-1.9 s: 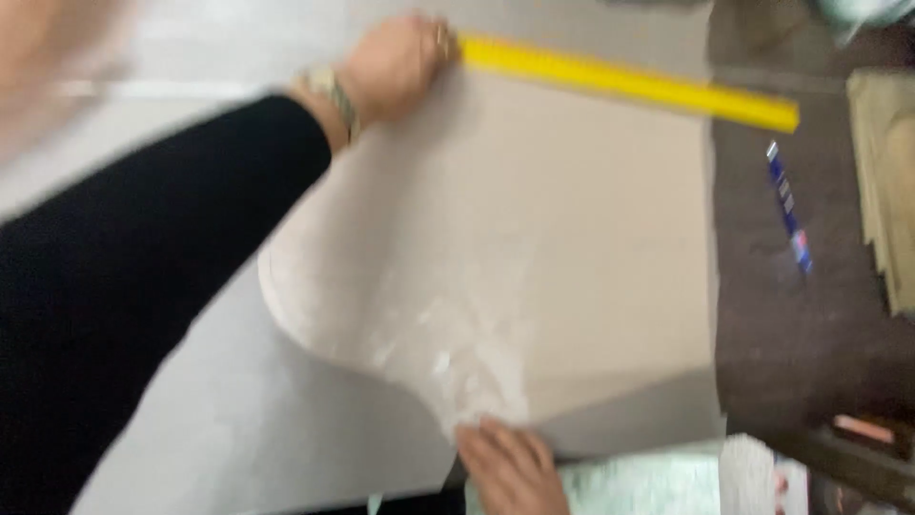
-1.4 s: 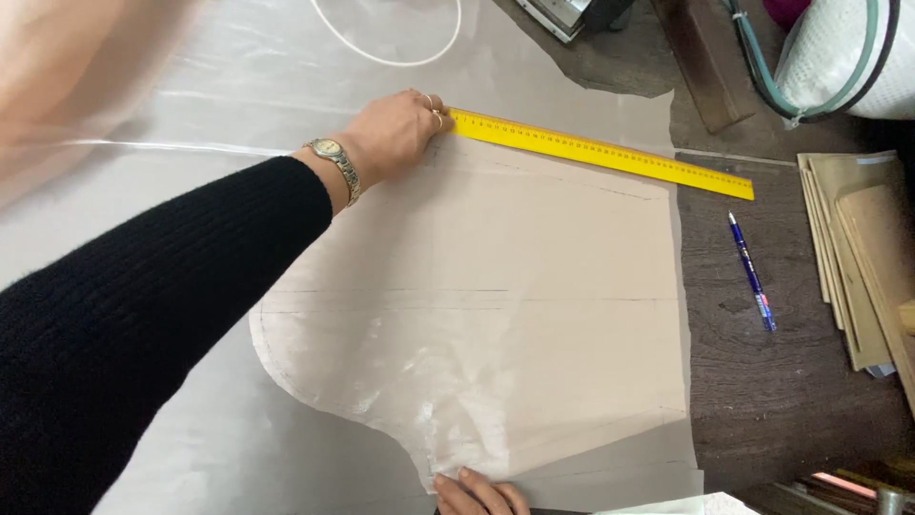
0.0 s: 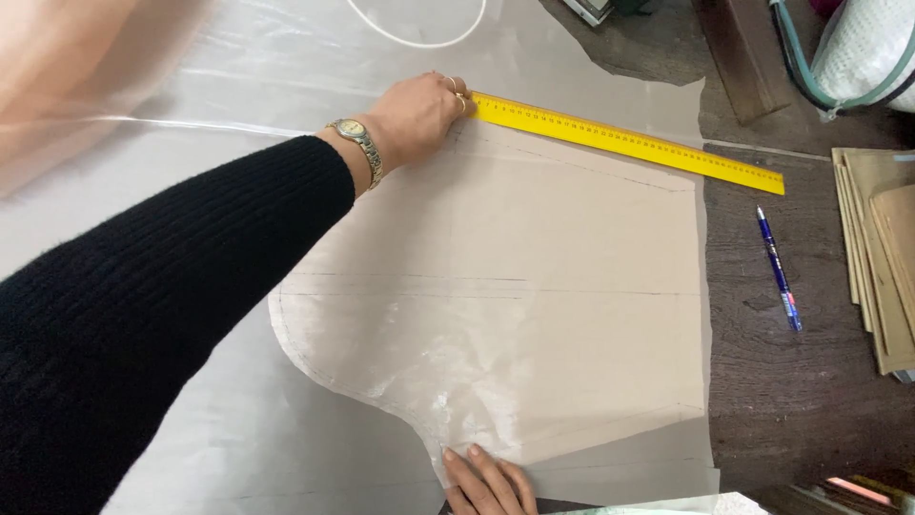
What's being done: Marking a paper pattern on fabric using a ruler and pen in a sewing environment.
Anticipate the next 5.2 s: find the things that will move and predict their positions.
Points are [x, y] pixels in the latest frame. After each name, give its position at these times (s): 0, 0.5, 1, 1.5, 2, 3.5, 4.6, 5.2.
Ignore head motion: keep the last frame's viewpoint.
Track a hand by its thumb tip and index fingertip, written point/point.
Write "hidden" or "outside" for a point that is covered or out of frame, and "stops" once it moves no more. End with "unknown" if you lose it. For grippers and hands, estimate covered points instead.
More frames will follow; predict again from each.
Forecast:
right hand: [451, 480]/[445, 487] [437, 458]/[428, 455] [439, 468]/[424, 460] [409, 447]/[394, 422] [396, 449]/[381, 422] [407, 433]/[387, 421] [375, 427]/[359, 412] [379, 427]/[359, 411]

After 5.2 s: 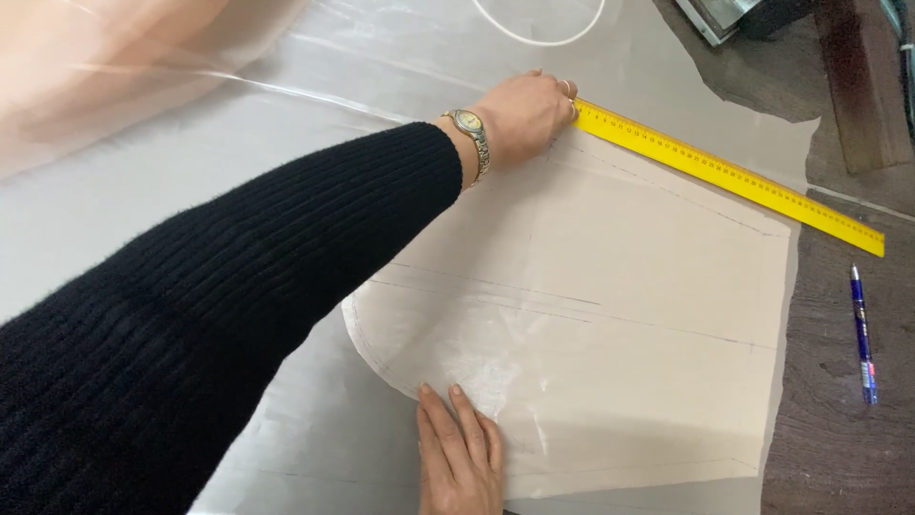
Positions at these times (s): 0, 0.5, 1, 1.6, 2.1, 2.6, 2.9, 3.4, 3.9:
left hand: [547, 114]/[567, 120] [546, 113]/[568, 120] [547, 113]/[564, 121] [546, 123]/[567, 119] [387, 255]/[393, 209] [346, 288]/[310, 246] [413, 304]/[381, 254] [452, 307]/[411, 251] [444, 308]/[397, 251]
right hand: [435, 430]/[415, 410] [430, 428]/[413, 408] [408, 448]/[408, 417] [599, 449]/[596, 411] [804, 403]/[824, 364] [753, 353]/[786, 317] [749, 344]/[780, 308] [736, 346]/[768, 309] [735, 346]/[769, 307]

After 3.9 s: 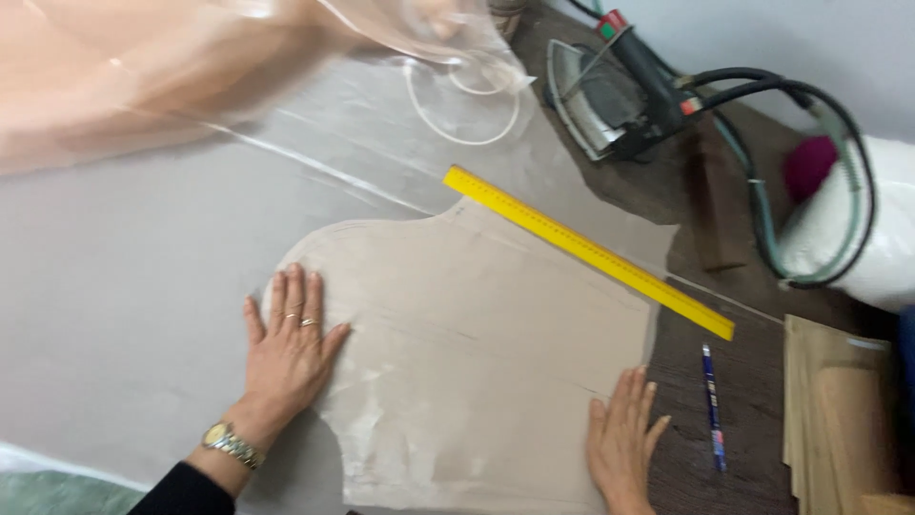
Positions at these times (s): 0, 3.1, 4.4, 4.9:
yellow ruler: [589, 252] [763, 312] [751, 262] [751, 262]
right hand: [598, 404]/[629, 373] [761, 429]/[783, 415] [677, 311]/[670, 309] [677, 309]/[670, 307]

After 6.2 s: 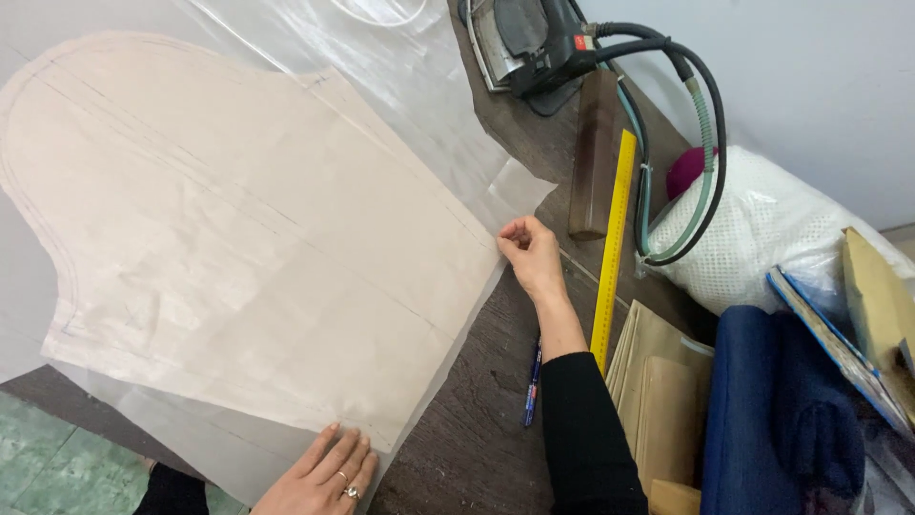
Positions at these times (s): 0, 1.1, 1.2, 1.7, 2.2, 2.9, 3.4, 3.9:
beige sleeve pattern piece: [250, 240] [257, 241] [257, 241] [258, 240] [260, 241] [255, 234] [269, 250] [270, 249]
left hand: [368, 495]/[376, 455] [369, 488]/[375, 459] [369, 488]/[375, 459] [367, 482]/[375, 458] [369, 481]/[374, 458] [355, 462]/[375, 443] [341, 453]/[363, 438] [343, 457]/[362, 444]

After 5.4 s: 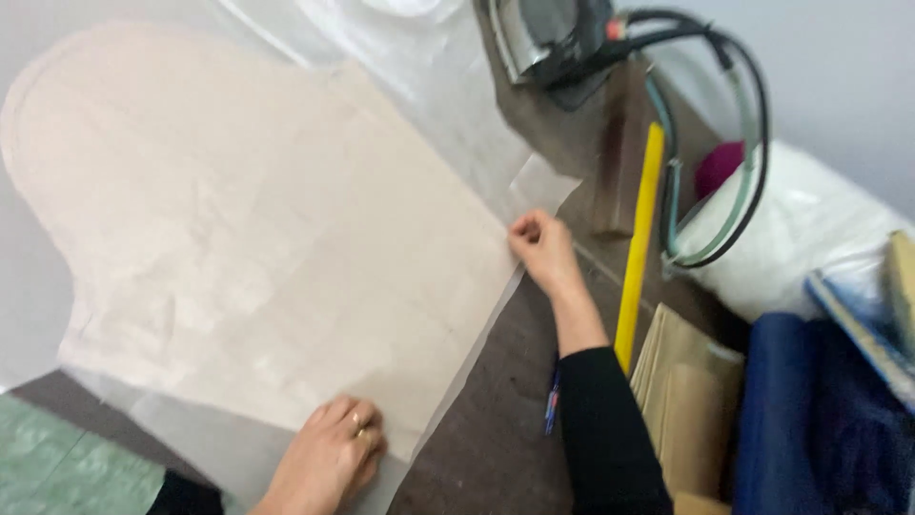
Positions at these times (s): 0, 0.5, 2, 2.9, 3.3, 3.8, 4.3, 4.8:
beige sleeve pattern piece: [260, 229] [258, 237] [281, 239] [266, 232] [270, 228] [279, 226] [283, 236] [276, 230]

